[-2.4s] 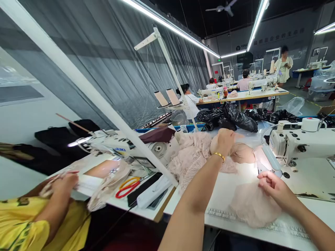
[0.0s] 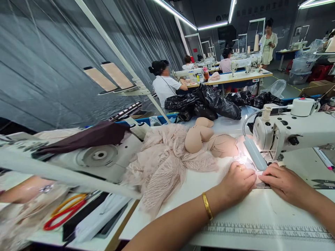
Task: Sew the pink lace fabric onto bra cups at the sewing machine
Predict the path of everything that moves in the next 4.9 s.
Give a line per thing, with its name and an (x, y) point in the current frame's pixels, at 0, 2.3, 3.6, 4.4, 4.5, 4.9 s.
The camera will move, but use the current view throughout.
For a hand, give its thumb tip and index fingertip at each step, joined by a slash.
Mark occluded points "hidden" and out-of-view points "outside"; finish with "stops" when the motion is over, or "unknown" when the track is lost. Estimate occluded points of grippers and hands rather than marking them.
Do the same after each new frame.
pink lace fabric piece: (251, 174) (248, 215) (251, 213) (252, 209) (249, 207) (264, 239)
beige foam bra cup: (250, 174) (251, 222) (253, 213) (254, 209) (252, 205) (262, 214)
left hand: (254, 183)/(250, 184) (238, 215)/(242, 192) (239, 195)/(242, 188) (242, 196)/(244, 186) (239, 192)/(240, 184) (252, 246)/outside

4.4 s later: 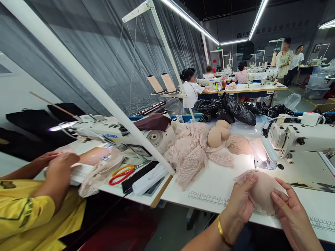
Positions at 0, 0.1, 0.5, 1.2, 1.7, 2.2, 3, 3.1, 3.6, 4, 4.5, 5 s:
pink lace fabric piece: (262, 190) (260, 188) (270, 211) (280, 193) (282, 192) (281, 191) (279, 190) (277, 188) (271, 178) (271, 177) (270, 172) (264, 167)
beige foam bra cup: (263, 190) (262, 187) (270, 194) (273, 183) (274, 182) (274, 181) (273, 180) (271, 178) (267, 174) (268, 173) (267, 170) (263, 169)
left hand: (257, 174)/(257, 172) (254, 172)/(254, 170) (262, 210)/(263, 216) (262, 188)/(269, 192) (264, 191)/(272, 193) (265, 189)/(272, 192) (262, 188)/(268, 189) (260, 184)/(265, 187) (255, 174)/(256, 176) (253, 172)/(257, 173) (255, 167)/(258, 170) (258, 169)/(259, 168)
right hand: (273, 195)/(274, 178) (271, 199)/(273, 179) (275, 184)/(270, 187) (277, 170)/(272, 176) (279, 170)/(271, 173) (279, 170)/(270, 173) (279, 170)/(272, 174) (279, 170)/(271, 172) (280, 171)/(274, 176) (284, 170)/(278, 174) (285, 166)/(279, 164) (275, 177)/(269, 170)

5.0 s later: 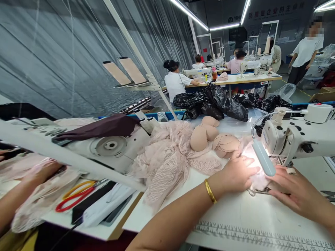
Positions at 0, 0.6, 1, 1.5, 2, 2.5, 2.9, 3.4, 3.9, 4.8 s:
left hand: (251, 178)/(253, 177) (248, 204)/(258, 186) (244, 181)/(253, 185) (249, 172)/(256, 177) (249, 173)/(258, 176) (248, 173)/(257, 174) (246, 173)/(258, 177) (248, 172)/(258, 175) (254, 179)/(253, 179) (258, 178)/(253, 181)
right hand: (272, 188)/(265, 179) (283, 180)/(276, 182) (280, 183)/(269, 182) (275, 177)/(265, 175) (275, 177)/(267, 175) (282, 172)/(276, 169) (282, 172)/(276, 170) (281, 173)/(277, 172) (277, 181)/(269, 177) (274, 181)/(269, 185)

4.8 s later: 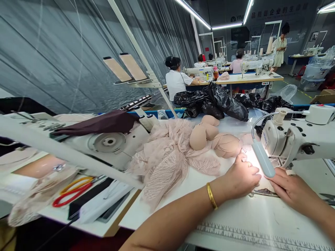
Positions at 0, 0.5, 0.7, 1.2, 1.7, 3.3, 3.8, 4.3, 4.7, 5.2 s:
pink lace fabric piece: (259, 174) (250, 147) (233, 137) (227, 148) (232, 159) hidden hidden hidden hidden hidden
beige foam bra cup: (258, 173) (250, 149) (233, 139) (227, 145) (232, 151) hidden hidden hidden hidden hidden
pink lace fabric piece: hidden hidden hidden hidden hidden (193, 207) (187, 158) (167, 183) (215, 232) (192, 193)
left hand: (257, 179)/(251, 182) (253, 161)/(251, 163) (251, 138)/(250, 138) (242, 163)/(242, 169) (260, 177)/(258, 179) (193, 197)/(193, 195) (185, 142)/(179, 144) (161, 161)/(158, 156) (186, 183)/(184, 176) (194, 169)/(194, 159)
right hand: (273, 182)/(268, 186) (273, 176)/(265, 173) (272, 177)/(266, 176) (272, 174)/(267, 175) (273, 175)/(268, 178) unknown

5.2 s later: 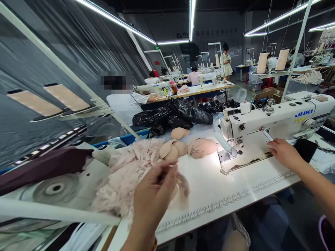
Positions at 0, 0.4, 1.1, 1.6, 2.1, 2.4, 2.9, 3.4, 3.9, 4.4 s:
pink lace fabric piece: (175, 183) (207, 191) (204, 198) (213, 205) (211, 211) (216, 198) (218, 189) (217, 188) (217, 192) (216, 168)
beige foam bra cup: hidden hidden hidden hidden hidden (158, 158) (169, 155) (164, 151) (205, 190) (209, 170)
left hand: (173, 167)/(171, 162) (210, 182)/(208, 167) (197, 174)/(198, 162) (193, 212)/(201, 194) (211, 219)/(200, 200) (203, 197)/(202, 194) (175, 149)/(170, 146) (179, 145)/(175, 142) (220, 181)/(220, 171) (211, 179)/(208, 182)
right hand: (272, 147)/(267, 147) (267, 158)/(265, 159) (252, 169)/(253, 167) (245, 188)/(240, 183) (201, 194)/(203, 199) (217, 176)/(224, 183) (220, 166)/(225, 175) (221, 163)/(224, 172) (218, 175)/(223, 178) (231, 168)/(223, 171)

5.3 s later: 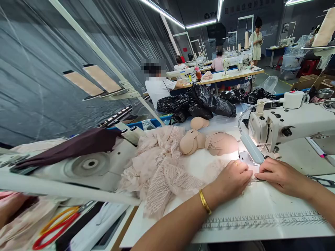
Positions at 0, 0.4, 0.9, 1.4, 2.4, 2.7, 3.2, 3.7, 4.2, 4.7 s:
pink lace fabric piece: (225, 169) (224, 169) (226, 165) (224, 163) (235, 187) (247, 204) (253, 204) (258, 201) (271, 220) (262, 198)
beige foam bra cup: (247, 172) (248, 172) (247, 169) (246, 166) (239, 210) (246, 233) (253, 232) (258, 221) (265, 211) (256, 179)
left hand: (249, 178)/(248, 180) (251, 178)/(251, 179) (254, 171)/(250, 174) (253, 166)/(250, 167) (246, 210)/(256, 208) (236, 192)/(240, 183) (244, 200)/(243, 183) (245, 189)/(248, 182) (259, 237)/(257, 236) (243, 185)/(250, 193)
right hand: (264, 176)/(255, 179) (266, 175)/(257, 179) (264, 170)/(258, 173) (264, 166)/(261, 170) (253, 190)/(252, 172) (267, 212)/(262, 179) (266, 204)/(265, 174) (266, 201)/(270, 171) (271, 191)/(262, 189) (266, 167)/(260, 173)

